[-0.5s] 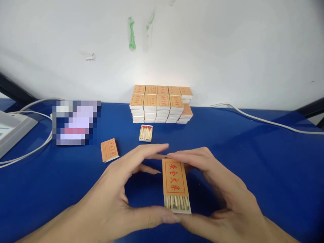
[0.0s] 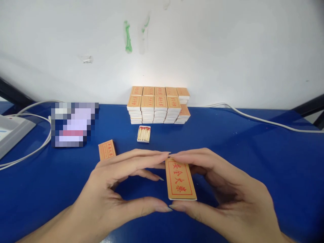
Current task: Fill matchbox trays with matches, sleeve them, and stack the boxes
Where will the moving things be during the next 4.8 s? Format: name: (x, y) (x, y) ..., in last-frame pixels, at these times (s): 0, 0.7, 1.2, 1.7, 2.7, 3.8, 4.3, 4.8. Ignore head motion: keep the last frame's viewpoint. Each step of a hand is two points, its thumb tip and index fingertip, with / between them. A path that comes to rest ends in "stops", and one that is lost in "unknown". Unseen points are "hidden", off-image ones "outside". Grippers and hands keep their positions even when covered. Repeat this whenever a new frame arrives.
orange matchbox with red lettering: (180, 180) (171, 175) (168, 174) (193, 108) (184, 108) stops
empty orange matchbox sleeve: (107, 150) (107, 150) (107, 150) (107, 150) (116, 150) (126, 152) (139, 158) (146, 157)
tray of red-tipped matches: (144, 134) (144, 134) (144, 134) (144, 134) (144, 134) (150, 141) (161, 152) (170, 153)
left hand: (168, 207)/(172, 155) (171, 196)/(169, 155) (165, 194)/(166, 155) (122, 138)/(113, 122) (120, 147)/(113, 132) (126, 155)/(128, 128) (141, 162)/(143, 133) (146, 161)/(145, 132)
right hand: (168, 203)/(174, 163) (169, 193)/(166, 157) (173, 191)/(172, 160) (195, 117)/(202, 104) (181, 116)/(189, 106) (155, 156)/(149, 154) (165, 159)/(164, 149) (174, 157)/(171, 148)

